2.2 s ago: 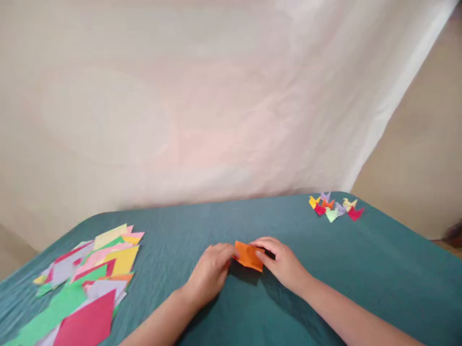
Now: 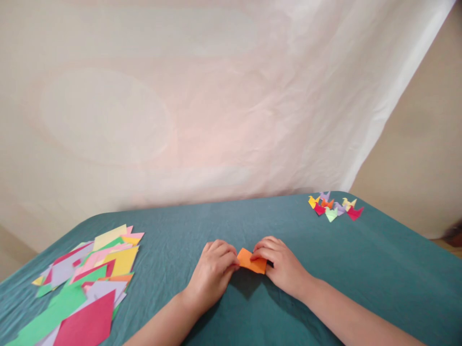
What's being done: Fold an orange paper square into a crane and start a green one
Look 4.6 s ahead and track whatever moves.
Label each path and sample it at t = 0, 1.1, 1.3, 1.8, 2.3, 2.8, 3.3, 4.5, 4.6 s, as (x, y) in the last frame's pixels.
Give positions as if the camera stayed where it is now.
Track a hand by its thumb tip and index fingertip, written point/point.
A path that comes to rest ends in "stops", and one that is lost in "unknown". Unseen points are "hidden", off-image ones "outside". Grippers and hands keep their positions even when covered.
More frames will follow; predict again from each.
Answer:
orange origami paper: (250, 261) (244, 260) (244, 258) (245, 260) (248, 258) (245, 262) (243, 259) (245, 252) (244, 251)
left hand: (237, 263)/(241, 269) (236, 264)/(233, 269) (238, 265)/(232, 267) (229, 266)/(228, 265) (242, 268)/(245, 273) (235, 269)/(239, 278) (235, 268)/(236, 270) (231, 261)/(237, 261) (230, 258)/(237, 260)
right hand: (264, 262)/(252, 262) (254, 266)/(261, 271) (250, 265)/(260, 266) (259, 265)/(264, 264) (258, 272)/(255, 274) (259, 266)/(252, 269) (254, 265)/(257, 267) (260, 260)/(256, 258) (259, 259)/(254, 256)

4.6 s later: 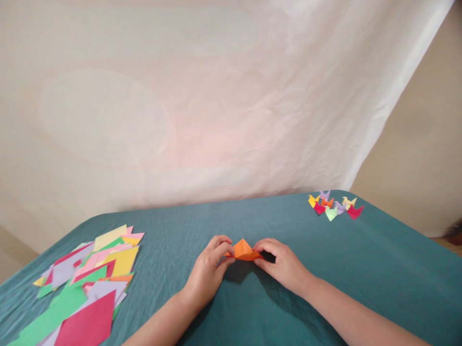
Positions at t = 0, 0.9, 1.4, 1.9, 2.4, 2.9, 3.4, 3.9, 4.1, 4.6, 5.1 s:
orange origami paper: (243, 251) (245, 242) (242, 255) (242, 251) (243, 248) (244, 243) (243, 243) (247, 247) (248, 249) (245, 248) (254, 261)
left hand: (229, 258)/(236, 260) (231, 256)/(236, 257) (242, 270)/(249, 261) (236, 256)/(240, 260) (238, 252)/(239, 253) (238, 250)/(237, 253) (238, 253)/(239, 257) (238, 256)/(245, 254) (236, 256)/(242, 253) (236, 252)/(241, 253) (233, 264)/(247, 245)
right hand: (258, 259)/(254, 256) (261, 250)/(257, 239) (253, 262)/(251, 263) (255, 258)/(250, 251) (253, 254)/(249, 253) (255, 249)/(254, 252) (257, 247)/(255, 251) (253, 259)/(247, 257) (251, 262)/(248, 260) (262, 250)/(254, 245) (258, 256)/(251, 251)

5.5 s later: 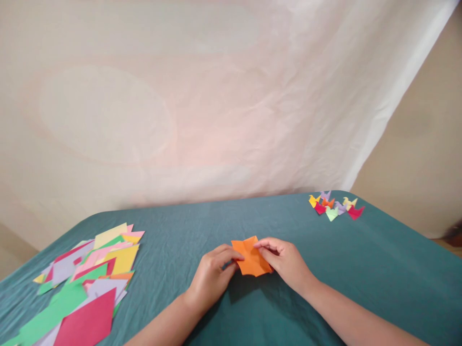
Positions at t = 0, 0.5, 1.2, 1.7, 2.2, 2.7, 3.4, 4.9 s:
orange origami paper: (250, 257) (245, 242) (245, 239) (245, 242) (244, 244) (245, 249) (245, 253) (240, 253)
left hand: (234, 262)/(247, 262) (236, 251)/(238, 253) (236, 248)/(232, 234) (236, 248)/(238, 252) (237, 252)/(239, 259) (244, 254)/(246, 253) (241, 263)/(245, 267) (251, 263)/(251, 263)
right hand: (261, 250)/(254, 249) (256, 253)/(252, 251) (258, 246)/(257, 248) (258, 246)/(258, 250) (258, 248)/(257, 251) (252, 255)/(251, 256) (253, 256)/(251, 258) (250, 256)/(250, 264)

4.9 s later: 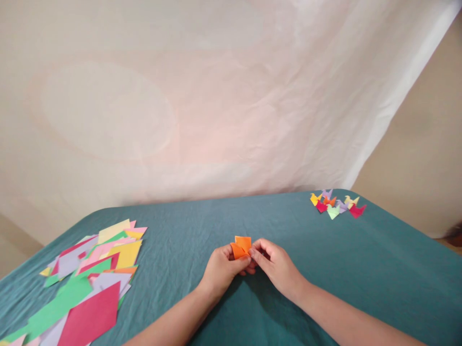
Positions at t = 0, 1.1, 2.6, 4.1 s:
orange origami paper: (242, 248) (247, 254) (248, 259) (245, 253)

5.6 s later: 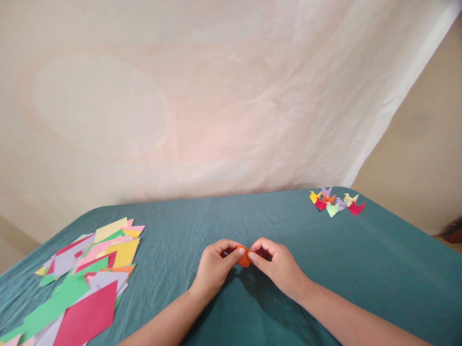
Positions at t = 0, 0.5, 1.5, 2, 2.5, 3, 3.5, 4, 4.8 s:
orange origami paper: (244, 258) (244, 252) (245, 253) (247, 255) (248, 260) (245, 260) (250, 260) (231, 243) (245, 249)
left hand: (244, 250)/(245, 251) (243, 246)/(242, 251) (248, 254)/(250, 258) (249, 258)/(249, 262) (246, 257)/(247, 263) (245, 252)/(248, 257) (246, 252)/(247, 258) (230, 236)/(231, 242) (242, 252)/(242, 248)
right hand: (251, 254)/(251, 259) (251, 252)/(251, 258) (252, 253)/(252, 256) (253, 252)/(254, 257) (252, 253)/(249, 257) (250, 257)/(249, 262) (247, 261)/(254, 272) (250, 257)/(249, 263) (256, 247)/(252, 250)

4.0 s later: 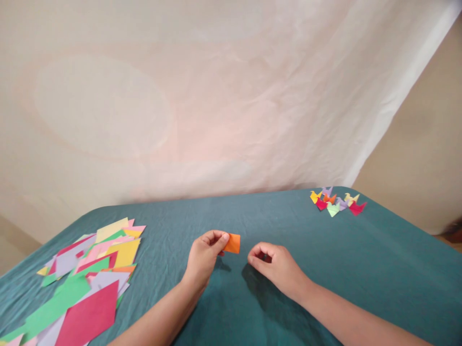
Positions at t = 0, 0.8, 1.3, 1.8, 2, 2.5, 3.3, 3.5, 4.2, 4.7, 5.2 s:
orange origami paper: (232, 243) (246, 250) (247, 254) (245, 254) (245, 254) (246, 259) (245, 259) (247, 260) (249, 262) stops
left hand: (231, 236)/(232, 242) (242, 252)/(243, 248) (241, 250)/(243, 252) (241, 249)/(243, 249) (241, 249)/(243, 249) (243, 250)/(243, 253) (246, 250)/(242, 250) (248, 254)/(244, 254) (253, 261)/(248, 259) stops
right hand: (251, 257)/(250, 263) (257, 247)/(253, 251) (254, 252)/(248, 253) (253, 252)/(248, 253) (253, 254)/(248, 252) (252, 255)/(247, 256) (251, 259)/(247, 257) (249, 260)/(251, 256) stops

